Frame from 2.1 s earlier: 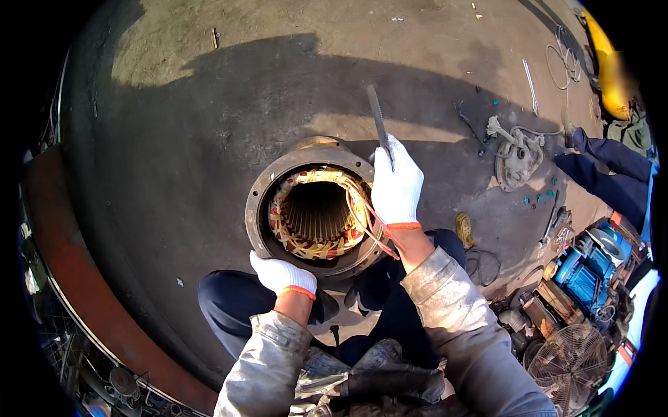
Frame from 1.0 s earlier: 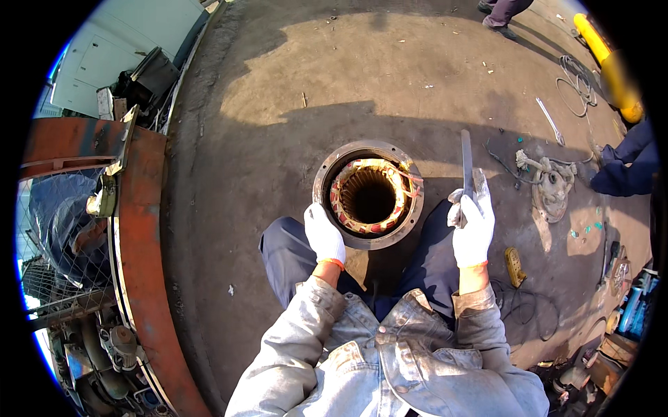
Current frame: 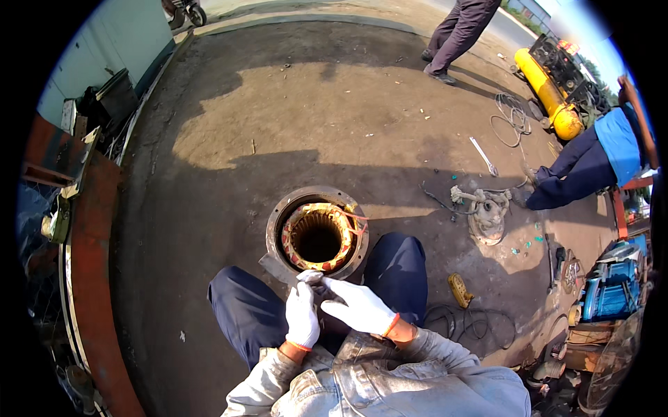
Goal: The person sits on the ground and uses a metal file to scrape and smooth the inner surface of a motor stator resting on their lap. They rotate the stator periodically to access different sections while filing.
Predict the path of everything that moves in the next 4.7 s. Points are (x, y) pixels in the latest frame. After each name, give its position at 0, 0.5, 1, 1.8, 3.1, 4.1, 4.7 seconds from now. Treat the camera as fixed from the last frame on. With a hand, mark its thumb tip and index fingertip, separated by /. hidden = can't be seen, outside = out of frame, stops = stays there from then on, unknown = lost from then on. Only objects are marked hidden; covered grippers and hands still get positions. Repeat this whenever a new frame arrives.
flat metal file: (287, 274) (292, 288) (304, 281) (318, 284) (314, 281) (321, 292) (292, 263)
left hand: (315, 283)/(324, 276) (275, 277)/(256, 262) (339, 306)/(343, 280) (339, 290)/(336, 278) (333, 290)/(334, 279) (342, 303)/(344, 289) (318, 273)/(318, 264)
right hand: (325, 307)/(321, 283) (320, 302)/(311, 280) (339, 312)/(333, 298) (325, 303)/(321, 299) (323, 298)/(320, 288) (336, 313)/(334, 306) (312, 290)/(311, 284)

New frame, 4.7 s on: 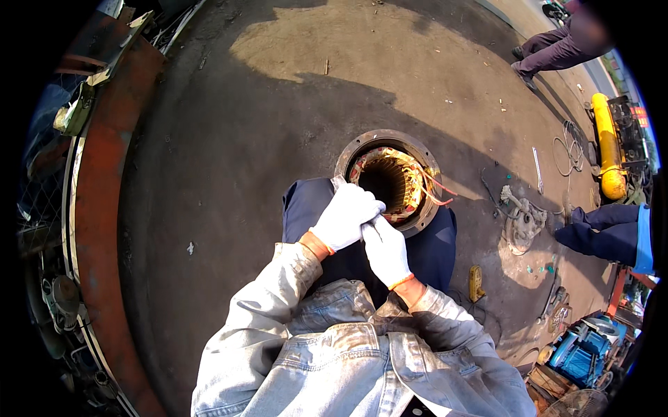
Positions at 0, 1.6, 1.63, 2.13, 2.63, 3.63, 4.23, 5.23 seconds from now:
flat metal file: (353, 203) (443, 220) (442, 218) (430, 209) (429, 185) (441, 209) (435, 205) (433, 185)
motor stator in round housing: (387, 183) (387, 183) (387, 183) (395, 185) (393, 187) (402, 186) (403, 185) (395, 182)
left hand: (378, 223)/(380, 213) (430, 231)/(445, 205) (430, 227)/(443, 197) (421, 218)/(423, 182) (420, 214)/(419, 181) (427, 224)/(427, 210) (423, 224)/(434, 201) (420, 226)/(427, 202)
right hand: (365, 238)/(364, 230) (437, 248)/(443, 229) (436, 245)/(442, 226) (429, 226)/(433, 210) (430, 205)/(431, 191) (437, 232)/(442, 216) (434, 228)/(440, 212) (436, 214)/(440, 195)

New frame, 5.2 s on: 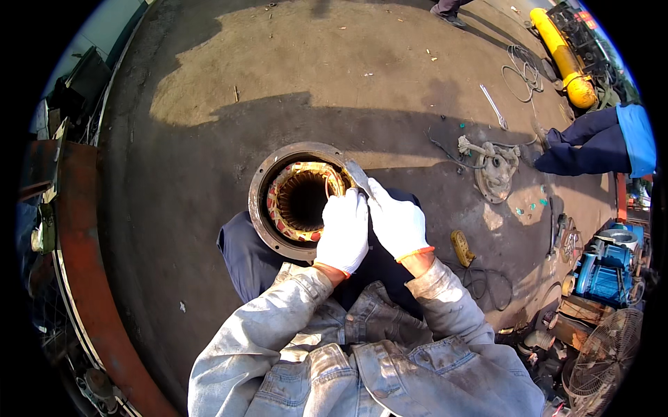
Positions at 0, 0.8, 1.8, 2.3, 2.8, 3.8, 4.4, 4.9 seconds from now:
flat metal file: (361, 180) (365, 186) (360, 184) (365, 180) (354, 159) (294, 161) (322, 112) (354, 178)
motor stator in round housing: (307, 201) (307, 205) (308, 205) (310, 207) (310, 205) (309, 207) (310, 205) (295, 209)
left hand: (363, 226)/(361, 200) (363, 227)/(363, 203) (358, 231)/(359, 205) (365, 232)/(365, 206) (369, 232)/(367, 208) (373, 227)/(371, 206) (376, 223)/(374, 204) (344, 229)/(335, 209)
right hand: (374, 209)/(372, 188) (376, 210)/(375, 188) (373, 203)/(369, 183) (374, 192)/(369, 174) (369, 169)/(357, 152) (321, 158)/(307, 151) (342, 130)/(331, 111) (365, 213)/(361, 183)

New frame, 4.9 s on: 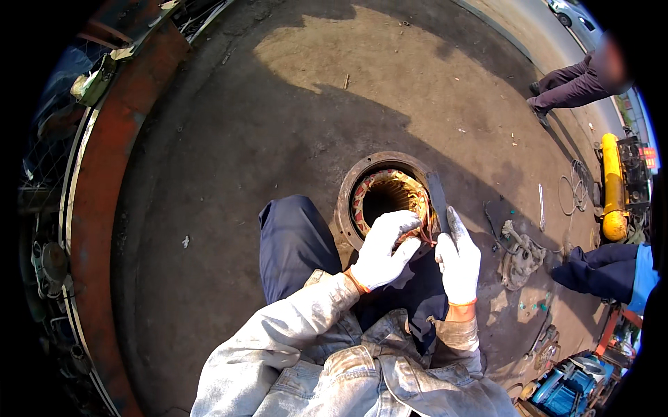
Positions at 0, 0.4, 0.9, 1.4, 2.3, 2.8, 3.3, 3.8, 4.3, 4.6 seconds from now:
flat metal file: (440, 206) (386, 219) (445, 169) (436, 147) (396, 153) (385, 151) (385, 154) (387, 151) (440, 147) (432, 152)
left hand: (416, 244)/(417, 224) (358, 194)/(363, 187) (364, 184)/(367, 179) (387, 218)/(389, 213) (384, 215)/(387, 206) (381, 217)/(385, 208) stops
right hand: (437, 239)/(442, 214) (408, 242)/(407, 219) (424, 161)/(419, 157) (409, 146)/(408, 148) (382, 154)/(387, 158) (375, 163)/(378, 162) (379, 156)/(381, 157) (380, 153)/(382, 158) (421, 145)/(417, 152) (416, 145)/(414, 153)

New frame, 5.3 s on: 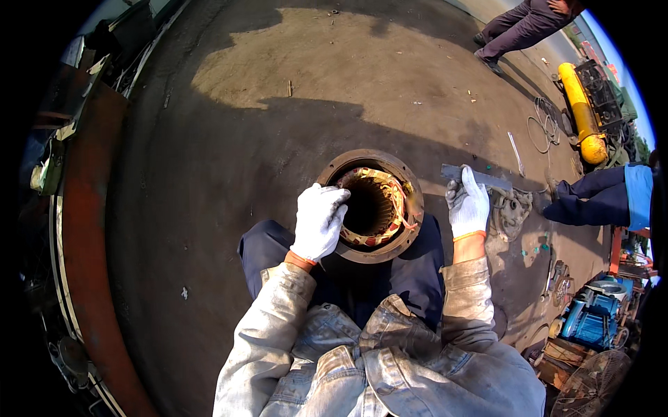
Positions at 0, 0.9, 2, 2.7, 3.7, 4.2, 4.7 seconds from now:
flat metal file: (476, 178) (443, 207) (428, 160) (368, 148) (346, 261) (341, 255) (330, 237)
left hand: (345, 211)/(346, 194) (312, 136)/(298, 127) (373, 242)/(360, 237) (370, 239)/(354, 237) (319, 183)/(318, 170) (327, 185)/(324, 171) (319, 221)/(316, 211)
right hand: (463, 169)/(460, 168) (425, 195)/(424, 190) (404, 151)/(401, 155) (345, 166)/(351, 170) (349, 282)/(352, 274) (340, 272)/(344, 267) (329, 268)/(332, 258)

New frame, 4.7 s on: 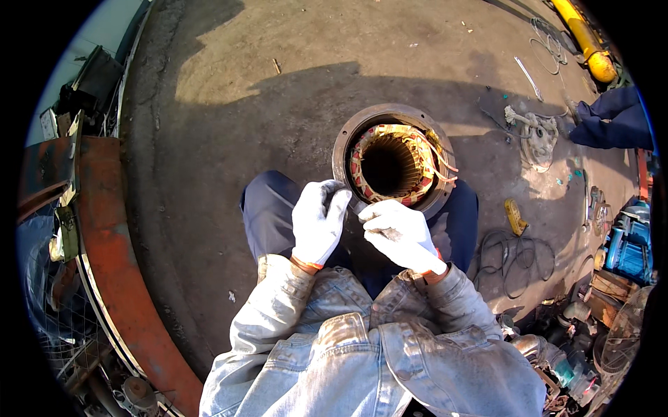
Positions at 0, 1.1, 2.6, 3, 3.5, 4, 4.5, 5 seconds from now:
left hand: (343, 192)/(336, 183) (360, 140)/(359, 123) (358, 142)/(359, 127) stops
right hand: (365, 239)/(365, 229) (403, 237)/(381, 210) (374, 225)/(353, 201) (422, 230)/(400, 213) (397, 231)/(372, 214) (456, 227)/(438, 211) (420, 235)/(395, 230) (430, 234)/(414, 222)

